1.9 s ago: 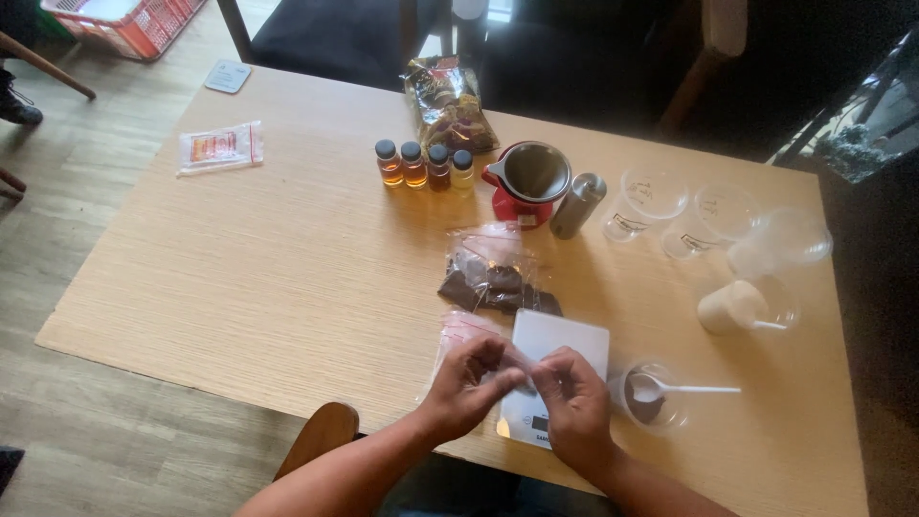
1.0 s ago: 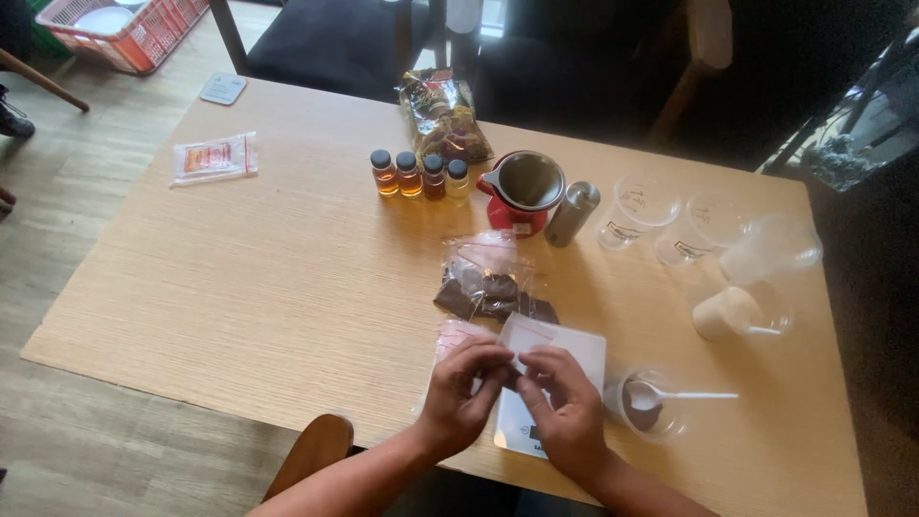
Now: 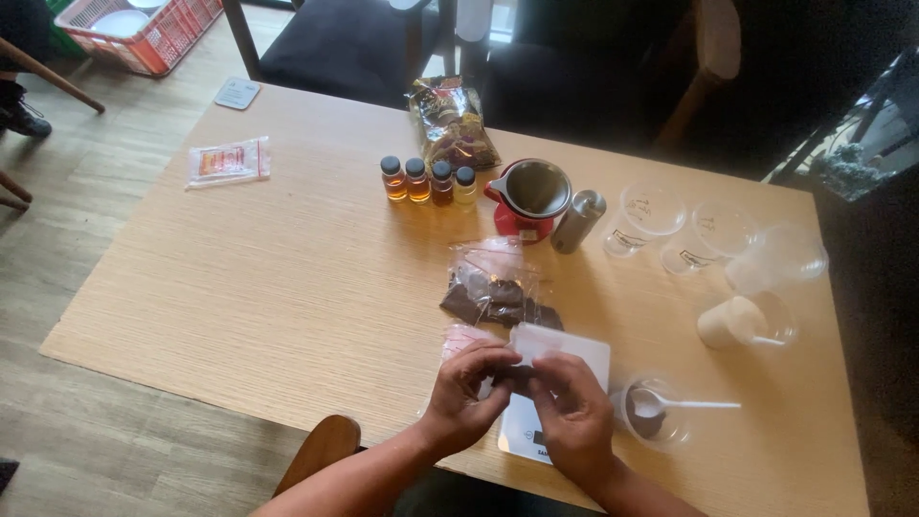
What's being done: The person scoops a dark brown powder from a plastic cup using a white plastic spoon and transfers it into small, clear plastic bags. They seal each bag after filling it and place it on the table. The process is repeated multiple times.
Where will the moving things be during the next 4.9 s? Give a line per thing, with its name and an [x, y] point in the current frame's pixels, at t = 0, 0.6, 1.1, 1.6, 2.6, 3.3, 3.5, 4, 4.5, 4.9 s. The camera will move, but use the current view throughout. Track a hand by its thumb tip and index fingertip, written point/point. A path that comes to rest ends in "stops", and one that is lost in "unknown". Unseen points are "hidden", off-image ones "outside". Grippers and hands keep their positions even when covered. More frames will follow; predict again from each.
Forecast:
small clear zip bag: [526, 358] [527, 351] [505, 313] [488, 286] stops
small clear zip bag: hidden hidden hidden hidden [470, 371] [496, 390] [497, 390] [498, 392] [535, 401] [568, 398]
left hand: [511, 379]/[520, 361] [520, 379]/[524, 338] [498, 340]/[498, 299] [477, 311]/[482, 293] [477, 388]/[465, 354] [520, 404]/[502, 356] [525, 407]/[507, 358] [530, 415]/[515, 366] [554, 424]/[546, 377] [596, 417]/[589, 368]
right hand: [532, 386]/[534, 366] [537, 381]/[540, 350] [513, 332]/[513, 301] [493, 305]/[490, 290] [481, 362]/[483, 361] [512, 374]/[510, 376] [518, 366]/[515, 366] [520, 385]/[518, 362] [555, 387]/[550, 373] [672, 400]/[679, 389]

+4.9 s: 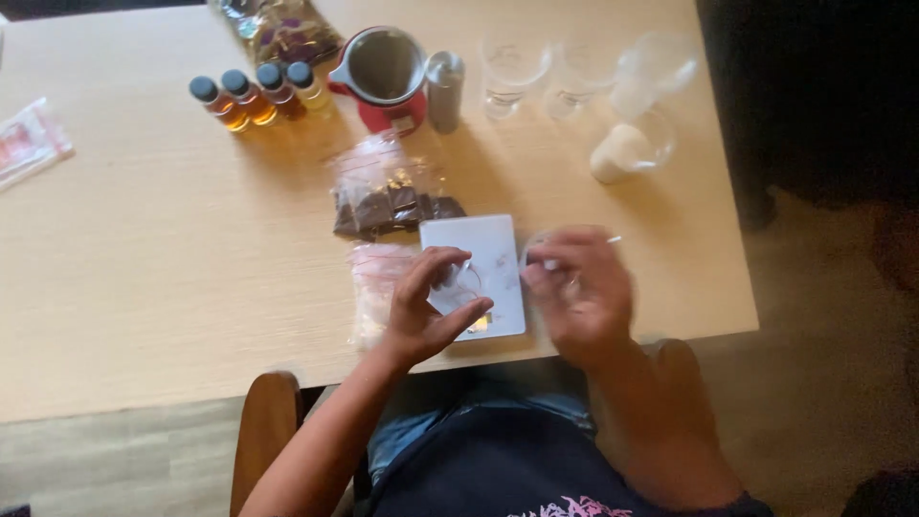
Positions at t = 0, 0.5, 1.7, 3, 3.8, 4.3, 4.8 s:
white plastic spoon: [582, 253] [576, 259] [574, 266] [592, 263] [601, 264] [580, 280] [568, 291]
small clear zip bag: [457, 292] [495, 283] [510, 289] [502, 282] [522, 276] [526, 272] [513, 280]
left hand: [487, 299]/[468, 258] [521, 294]/[505, 251] [539, 304]/[520, 256] [526, 295]/[507, 250] [540, 295]/[528, 248] [548, 288]/[540, 247] [543, 287]/[528, 248]
right hand: [532, 269]/[537, 257] [582, 254]/[583, 250] [612, 252]/[606, 252] [642, 241]/[630, 247] [662, 246]/[647, 250] [620, 273]/[617, 264] [609, 286]/[605, 274]

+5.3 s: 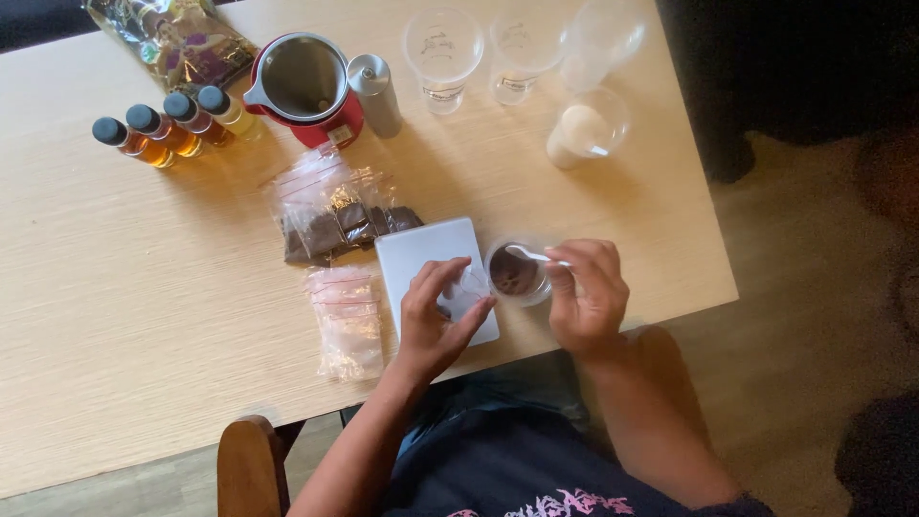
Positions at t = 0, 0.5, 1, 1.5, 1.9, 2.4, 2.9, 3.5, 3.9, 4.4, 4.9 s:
white plastic spoon: [536, 257] [543, 260] [552, 256] [553, 256] [570, 254] [535, 275] [509, 305] [539, 262] stops
small clear zip bag: [462, 293] [460, 295] [458, 296] [456, 298] [462, 292] [463, 292] [459, 294] [407, 297] [362, 312] [310, 301] [283, 302]
left hand: [489, 298]/[467, 259] [488, 300]/[466, 256] [486, 305]/[464, 257] [486, 306]/[464, 259] [489, 305]/[467, 254] [492, 305]/[469, 254] [488, 302]/[466, 257] [380, 278]/[402, 246] [330, 316]/[355, 268] [314, 307]/[317, 293] [280, 300]/[284, 293]
right hand: [552, 261]/[543, 254] [575, 246]/[566, 246] [592, 234]/[583, 239] [594, 232]/[583, 243] [620, 239]/[608, 242] [575, 269]/[567, 268] [518, 319]/[513, 310] [550, 266]/[587, 231] [411, 297]/[410, 263] [331, 295]/[332, 302] [301, 290]/[311, 296]

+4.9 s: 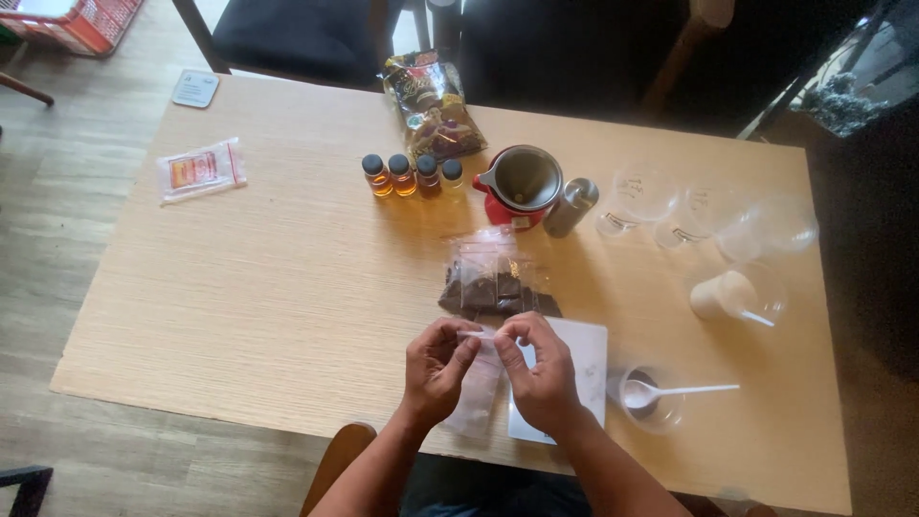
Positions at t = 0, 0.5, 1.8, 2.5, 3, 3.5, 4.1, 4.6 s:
small clear zip bag: [478, 342] [478, 336] [483, 322] [486, 289] [481, 283] [485, 274] stops
left hand: [476, 340]/[479, 335] [471, 335]/[471, 336] [485, 336]/[465, 305] [479, 325]/[476, 293] [467, 321]/[462, 291] [454, 355]/[466, 331] [452, 375]/[453, 351] [460, 384]/[463, 348]
right hand: [500, 338]/[500, 347] [487, 335]/[485, 334] [494, 308]/[508, 276] [491, 318]/[487, 286] [489, 310]/[486, 292] [486, 370]/[483, 357] [479, 374]/[481, 361] [477, 372]/[488, 373]

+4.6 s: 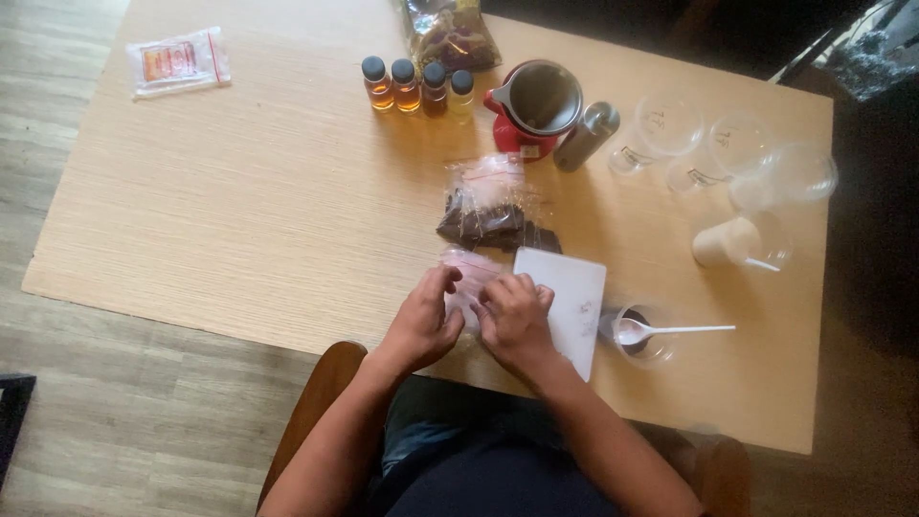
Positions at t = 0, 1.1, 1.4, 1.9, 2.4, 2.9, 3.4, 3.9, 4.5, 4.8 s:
small clear zip bag: [468, 294] [480, 299] [484, 295] [486, 287] [485, 292] [489, 304] [499, 316] [563, 324] [613, 352] [617, 352]
left hand: [455, 311]/[461, 276] [507, 319]/[485, 272] [512, 319]/[477, 260] [484, 292]/[485, 299] [485, 303]/[485, 309] [512, 326]/[505, 273] [525, 333]/[519, 293] [589, 346]/[574, 299] [637, 373]/[626, 331] [640, 371]/[624, 330]
right hand: [472, 301]/[483, 303] [508, 291]/[508, 278] [510, 292]/[513, 273] [487, 309]/[486, 287] [491, 305]/[492, 276] [506, 303]/[512, 269] [518, 315]/[522, 278] [739, 332]/[815, 353] [676, 342]/[673, 330] [713, 347]/[697, 338]

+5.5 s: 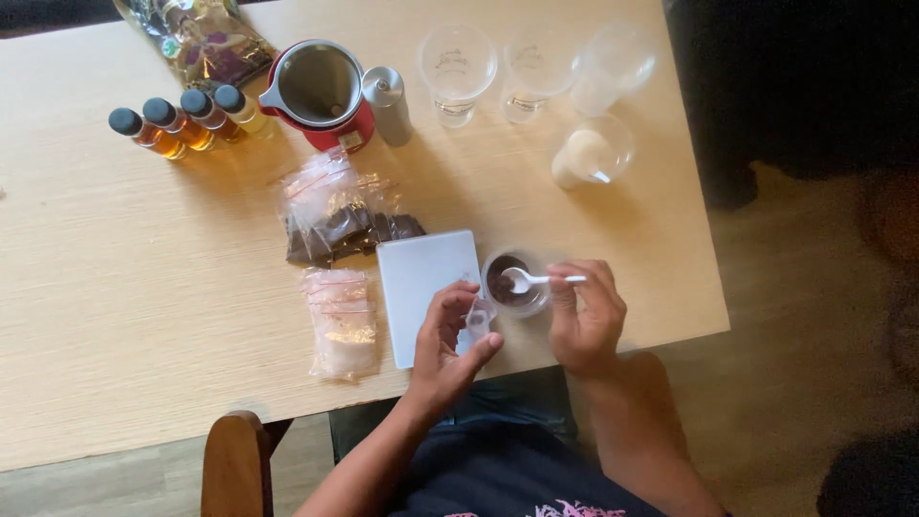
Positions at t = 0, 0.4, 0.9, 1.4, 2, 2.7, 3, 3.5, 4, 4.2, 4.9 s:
white plastic spoon: [543, 279] [537, 278] [546, 270] [570, 262] [551, 272] [526, 300] [559, 277] [525, 276] [546, 271] [546, 272] [557, 269]
small clear zip bag: [475, 322] [479, 330] [462, 309] [471, 296] [479, 291] [461, 300] [456, 299] stops
left hand: [500, 338]/[475, 301] [506, 348]/[483, 301] [488, 327]/[460, 282] [490, 309]/[473, 269] [501, 303]/[485, 265] [490, 302]/[468, 275] [483, 307]/[456, 272] [480, 311]/[461, 271] stops
right hand: [556, 283]/[545, 274] [558, 268]/[544, 268] [576, 251]/[563, 255] [616, 248]/[597, 247] [591, 260]/[575, 260] [561, 304]/[552, 292] [601, 274]/[582, 271] [539, 275]/[531, 269] [577, 259]/[565, 257] [579, 256]/[566, 257] [598, 255]/[581, 254]

